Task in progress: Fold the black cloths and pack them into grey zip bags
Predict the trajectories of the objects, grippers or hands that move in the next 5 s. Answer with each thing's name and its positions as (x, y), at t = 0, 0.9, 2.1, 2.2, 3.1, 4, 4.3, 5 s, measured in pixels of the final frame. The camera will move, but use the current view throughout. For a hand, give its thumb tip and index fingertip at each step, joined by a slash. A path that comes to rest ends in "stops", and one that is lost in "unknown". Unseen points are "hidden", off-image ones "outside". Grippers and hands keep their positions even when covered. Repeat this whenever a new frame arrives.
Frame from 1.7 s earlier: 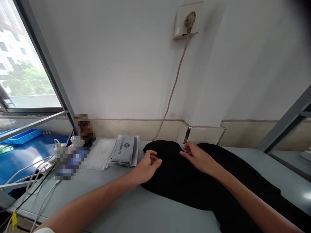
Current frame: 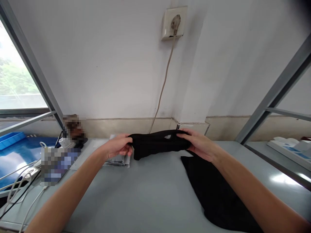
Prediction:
black cloth: (158, 143) (161, 118) (165, 188) (166, 187) (160, 168) (159, 163) (155, 156) (159, 168)
left hand: (135, 143)/(137, 143) (132, 118)/(141, 112) (145, 149)/(145, 147) (144, 142)/(144, 142) (150, 160)/(151, 157) (148, 179)/(148, 173) (149, 167)/(146, 169) (145, 150)/(142, 157)
right hand: (177, 134)/(175, 134) (187, 115)/(183, 112) (168, 148)/(172, 149) (167, 143)/(171, 145) (175, 167)/(177, 173) (173, 187)/(162, 158) (173, 171)/(166, 169) (169, 154)/(169, 159)

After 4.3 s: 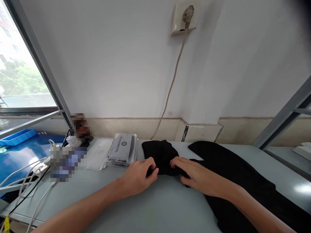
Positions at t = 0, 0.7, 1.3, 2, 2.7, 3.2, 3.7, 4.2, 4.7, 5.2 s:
black cloth: (163, 159) (167, 172) (168, 179) (161, 160) (165, 167) (167, 172) (166, 173) (170, 174) (165, 168) (168, 177)
left hand: (156, 170)/(153, 172) (152, 152)/(149, 159) (163, 229)/(158, 204) (152, 169)/(150, 176) unknown
right hand: (183, 176)/(174, 173) (179, 157)/(178, 162) (201, 220)/(191, 205) (176, 174)/(177, 175) (176, 155)/(178, 157) (182, 163)/(172, 157) unknown

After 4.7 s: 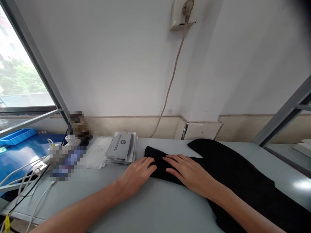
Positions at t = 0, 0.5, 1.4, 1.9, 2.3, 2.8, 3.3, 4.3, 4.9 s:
black cloth: (164, 166) (168, 175) (167, 174) (172, 179) (174, 161) (175, 188) (178, 186) (179, 196) (180, 192)
frosted grey zip bag: (99, 152) (99, 152) (98, 154) (129, 161) (141, 175) (144, 182) (147, 171) (156, 175) (155, 175)
left hand: (145, 172)/(156, 169) (131, 146)/(136, 148) (106, 146)/(104, 148) (139, 147)/(130, 153) (155, 168)/(149, 171) (156, 175)/(155, 173) (151, 157)/(147, 164) (168, 181)/(169, 183) (155, 159)/(146, 145)
right hand: (167, 170)/(163, 161) (168, 171)/(158, 160) (167, 170)/(160, 158) (165, 167)/(167, 163) (176, 155)/(175, 151) (167, 166)/(166, 167) (166, 165)/(162, 161) (162, 165)/(162, 170) (163, 165)/(162, 166)

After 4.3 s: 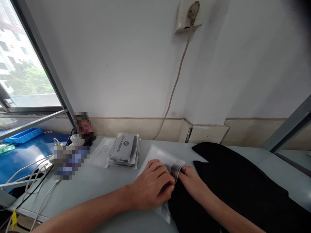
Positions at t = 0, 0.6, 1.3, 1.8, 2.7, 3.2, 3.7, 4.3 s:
black cloth: (184, 201) (184, 197) (182, 192) (182, 203) (169, 152) (160, 150) (176, 157) (176, 160)
frosted grey zip bag: (159, 178) (158, 178) (156, 170) (156, 185) (147, 157) (142, 153) (152, 162) (158, 170)
left hand: (172, 185)/(173, 187) (159, 162)/(150, 147) (163, 169)/(157, 154) (166, 180)/(164, 175) (150, 150)/(149, 148) (145, 146)/(144, 144) (157, 156)/(152, 151) (158, 158)/(159, 159)
right hand: (166, 168)/(166, 174) (167, 169)/(166, 169) (170, 162)/(170, 162) (169, 184)/(156, 175) (182, 153)/(176, 151) (171, 162)/(163, 173) (175, 159)/(184, 173) (174, 159)/(177, 164)

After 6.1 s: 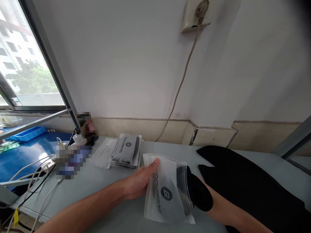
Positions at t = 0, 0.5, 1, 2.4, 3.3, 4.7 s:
black cloth: hidden (185, 182) (177, 185) (177, 196) (179, 200) (169, 186)
frosted grey zip bag: (167, 190) (169, 196) (163, 204) (159, 207) (165, 209) (163, 196)
left hand: (159, 158)/(171, 174) (158, 158)/(153, 165) (163, 167)/(156, 175) (166, 166)/(164, 173) (172, 171)/(173, 175) (162, 163)/(161, 156)

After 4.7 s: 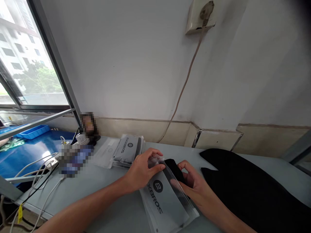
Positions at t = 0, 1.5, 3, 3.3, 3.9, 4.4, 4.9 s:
black cloth: (171, 188) (168, 181) (171, 187) (171, 189) (174, 184) (169, 175) (172, 181)
frosted grey zip bag: (165, 197) (166, 179) (171, 185) (171, 187) (176, 184) (170, 170) (174, 182)
left hand: (165, 165)/(163, 157) (163, 161)/(150, 142) (167, 166)/(166, 165) (166, 165)/(166, 163) (176, 184)/(169, 166) (169, 169)/(161, 160) (175, 184)/(167, 166)
right hand: (172, 175)/(180, 176) (178, 181)/(170, 154) (178, 181)/(166, 161) (177, 185)/(166, 161) (178, 192)/(171, 154) (176, 171)/(174, 155) (177, 183)/(171, 156)

